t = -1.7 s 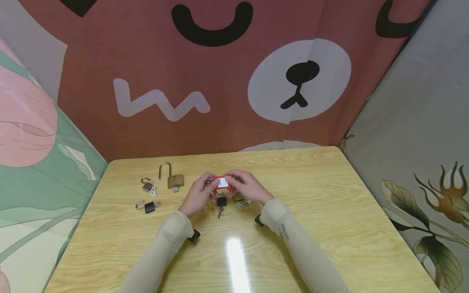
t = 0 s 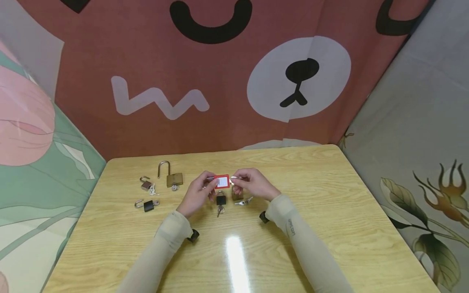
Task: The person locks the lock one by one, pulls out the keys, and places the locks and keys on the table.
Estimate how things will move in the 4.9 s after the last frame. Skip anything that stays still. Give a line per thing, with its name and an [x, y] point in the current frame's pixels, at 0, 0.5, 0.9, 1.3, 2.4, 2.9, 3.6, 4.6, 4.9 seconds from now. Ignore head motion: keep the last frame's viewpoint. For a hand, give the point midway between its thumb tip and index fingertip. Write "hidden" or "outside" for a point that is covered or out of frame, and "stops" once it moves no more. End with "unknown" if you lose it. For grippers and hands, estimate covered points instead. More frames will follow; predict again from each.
red padlock with white label: [221, 181] [208, 177] [208, 178] [211, 178] [215, 180] [225, 184] [240, 174] [258, 174] [257, 176]
silver key with ring: [234, 180] [254, 171] [259, 177] [260, 185] [262, 190] stops
left hand: [221, 180] [206, 175] [207, 176] [210, 177] [214, 179] [224, 182] [230, 173] [247, 190] [253, 188]
right hand: [234, 184] [258, 174] [261, 179] [262, 185] [252, 180] [225, 185] [235, 172] [256, 174] [255, 178]

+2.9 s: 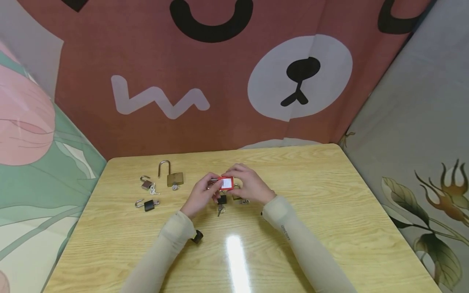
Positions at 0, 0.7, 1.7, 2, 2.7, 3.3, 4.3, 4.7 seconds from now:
red padlock with white label: [226, 183] [240, 174] [258, 173] [258, 176] stops
left hand: [225, 182] [231, 173] [248, 190] [254, 188] [259, 185] [259, 186] [205, 182] [182, 173]
right hand: [226, 185] [235, 172] [256, 174] [256, 178] [257, 180] [258, 178] [239, 181] [223, 180]

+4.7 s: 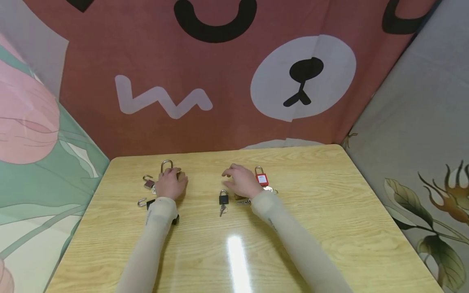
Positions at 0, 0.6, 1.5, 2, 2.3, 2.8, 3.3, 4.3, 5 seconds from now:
large brass long-shackle padlock: [174, 174] [178, 175] [208, 172] [209, 169] [210, 170] [217, 173] [225, 175] [226, 178] [225, 180]
left hand: [185, 173] [188, 179] [212, 173] [212, 175] [208, 174] [206, 167] [199, 164] [203, 176] [203, 178]
right hand: [225, 180] [217, 181] [210, 177] [211, 172] [211, 175] [215, 175] [222, 174] [223, 176] [222, 179]

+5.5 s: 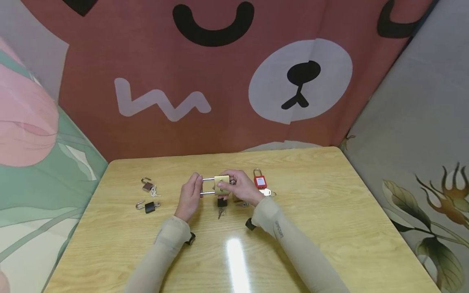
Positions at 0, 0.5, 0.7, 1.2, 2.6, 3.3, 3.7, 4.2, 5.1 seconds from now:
large brass long-shackle padlock: [221, 185] [223, 184] [222, 184] [219, 182] [219, 180] [215, 179] [216, 180] [206, 176] [209, 178]
small silver key: [232, 181] [234, 181] [233, 181] hidden hidden [226, 178] [228, 179] [238, 171] [234, 184]
left hand: [203, 182] [205, 181] [203, 181] [199, 179] [218, 181] [215, 181] [216, 182] [206, 178] [207, 179]
right hand: [217, 183] [219, 182] [218, 182] [222, 178] [222, 176] [226, 179] [227, 180] [242, 173] [239, 182]

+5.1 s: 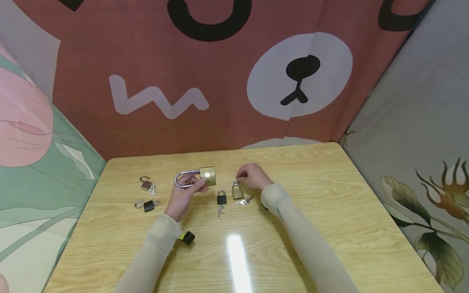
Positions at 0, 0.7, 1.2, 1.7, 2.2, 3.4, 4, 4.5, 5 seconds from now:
large brass long-shackle padlock: [207, 177] [214, 176] [224, 170] [234, 161] [236, 164] [236, 171] stops
left hand: [206, 177] [213, 177] [203, 166] [211, 166] [215, 167] [217, 175] stops
right hand: [238, 179] [215, 172] [224, 165] [235, 156] [240, 159] [240, 171] stops

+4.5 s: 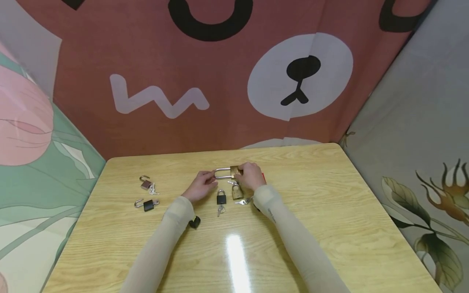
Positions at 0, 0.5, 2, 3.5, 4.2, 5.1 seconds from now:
small black padlock with key inserted: [148, 206] [148, 206] [153, 204] [217, 178] [220, 177] [220, 176]
left hand: [217, 177] [216, 176] [152, 207] [206, 178] [209, 176] [213, 178]
right hand: [237, 172] [238, 171] [206, 185] [214, 178] [218, 178] [220, 175]

